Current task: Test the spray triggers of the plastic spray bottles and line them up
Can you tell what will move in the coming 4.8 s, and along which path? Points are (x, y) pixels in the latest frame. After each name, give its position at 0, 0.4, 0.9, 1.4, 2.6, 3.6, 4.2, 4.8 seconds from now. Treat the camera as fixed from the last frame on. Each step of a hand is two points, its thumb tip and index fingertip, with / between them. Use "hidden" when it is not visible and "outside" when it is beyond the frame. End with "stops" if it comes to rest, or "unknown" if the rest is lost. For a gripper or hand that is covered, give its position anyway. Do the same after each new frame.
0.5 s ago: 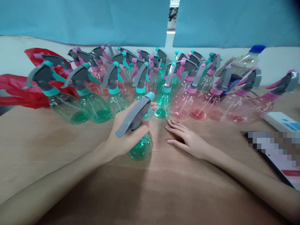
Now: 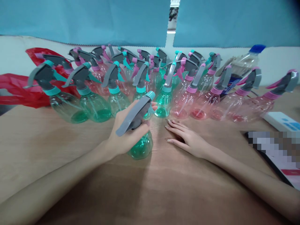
left hand: (150, 121)/(156, 107) (150, 121)/(156, 108) (150, 123)/(156, 109) (145, 124)/(154, 114) unknown

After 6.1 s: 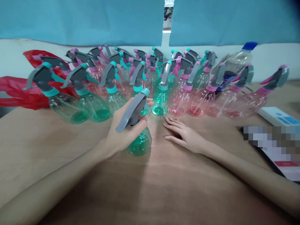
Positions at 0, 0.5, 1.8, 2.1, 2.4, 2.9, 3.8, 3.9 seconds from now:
green spray bottle with grey trigger head: (138, 128) (138, 128) (138, 128) (138, 128) (138, 129) (140, 127) (133, 136) (120, 140)
left hand: (146, 119)/(153, 101) (149, 120)/(151, 100) (145, 121)/(151, 103) (146, 121)/(150, 107) (146, 122)/(148, 109) (148, 120)/(153, 103) (143, 145)/(140, 122) (128, 151)/(124, 125)
right hand: (168, 139)/(162, 125) (167, 139)/(163, 125) (168, 139)/(163, 126) (167, 139)/(163, 125) (168, 139)/(163, 125) (167, 139)/(162, 126) (161, 133)/(158, 125) (148, 132)/(145, 124)

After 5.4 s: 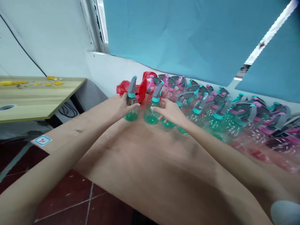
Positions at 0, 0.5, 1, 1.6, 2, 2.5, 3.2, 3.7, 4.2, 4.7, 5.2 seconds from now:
green spray bottle with grey trigger head: (153, 107) (154, 108) (154, 110) (182, 146) (194, 148) (191, 145) (222, 156) (226, 151) (225, 148) stops
right hand: (151, 108)/(158, 100) (147, 106)/(153, 103) (150, 110)/(155, 105) (183, 153)/(181, 139) (198, 155)/(197, 142) (191, 151)/(193, 137) (219, 171)/(217, 147) (234, 183)/(224, 153) (229, 168)/(222, 150) unknown

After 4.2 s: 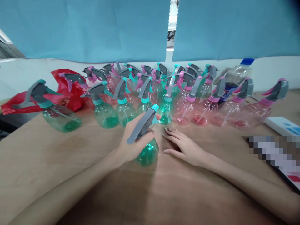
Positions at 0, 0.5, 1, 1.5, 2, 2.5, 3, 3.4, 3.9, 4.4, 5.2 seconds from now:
left hand: (154, 131)/(160, 117) (152, 133)/(161, 124) (152, 133)/(159, 126) (153, 130)/(159, 116) (154, 130)/(159, 118) (153, 131)/(159, 119) (153, 131)/(160, 119) (151, 132)/(156, 130) (153, 131)/(159, 124) (152, 131)/(153, 131) (152, 130)/(152, 129)

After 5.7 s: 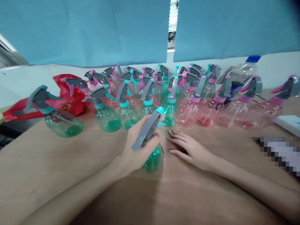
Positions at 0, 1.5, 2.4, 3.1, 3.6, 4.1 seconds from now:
left hand: (158, 134)/(161, 126) (156, 133)/(158, 131) (159, 134)/(166, 122) stops

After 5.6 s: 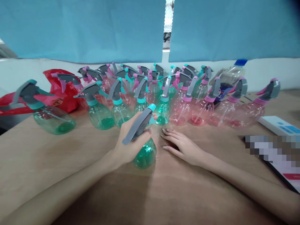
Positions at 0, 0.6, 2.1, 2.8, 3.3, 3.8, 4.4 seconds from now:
green spray bottle with grey trigger head: (142, 141) (142, 141) (142, 142) (142, 141) (117, 154) (56, 155) (70, 122)
left hand: (151, 131)/(154, 123) (151, 130)/(155, 121) (150, 131)/(151, 127) (150, 129)/(154, 116) (128, 140)/(130, 121) (65, 141)/(64, 134) (74, 111)/(72, 108)
right hand: (165, 148)/(161, 137) (165, 149)/(161, 137) (165, 149)/(160, 137) (165, 148)/(160, 137) (153, 152)/(150, 146) (92, 131)/(94, 117) (85, 119)/(104, 108)

